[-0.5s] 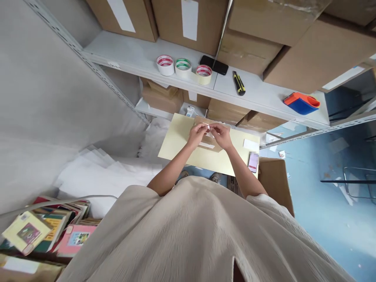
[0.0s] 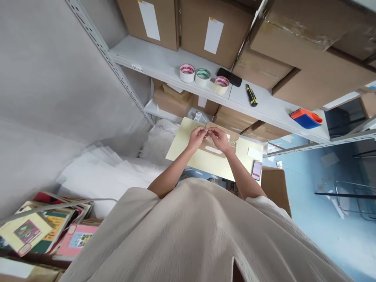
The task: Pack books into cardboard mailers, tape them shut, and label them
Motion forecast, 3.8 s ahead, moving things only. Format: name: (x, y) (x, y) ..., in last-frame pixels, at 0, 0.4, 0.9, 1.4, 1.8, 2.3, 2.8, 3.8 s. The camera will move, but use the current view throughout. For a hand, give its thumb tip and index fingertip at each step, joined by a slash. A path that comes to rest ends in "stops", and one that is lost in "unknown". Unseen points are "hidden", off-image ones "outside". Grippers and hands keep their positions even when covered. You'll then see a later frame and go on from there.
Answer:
white adhesive label: (208, 134) (203, 132) (200, 126) (196, 122) (196, 125) (209, 123) (222, 135) (220, 137)
white label backing paper: hidden hidden (191, 130) (163, 128) (117, 139) hidden hidden hidden
left hand: (210, 128)/(206, 133) (203, 130)/(200, 133) (186, 128)/(183, 131) (153, 126)/(151, 132) (151, 131)/(149, 132) (196, 125)/(193, 127) (212, 135)/(213, 131) (213, 140)/(218, 134)
right hand: (208, 131)/(206, 132) (201, 128)/(202, 132) (206, 121)/(209, 128) (203, 118)/(207, 123) (199, 119)/(202, 124) (216, 127)/(217, 129) (229, 137)/(228, 139) (224, 141)/(223, 138)

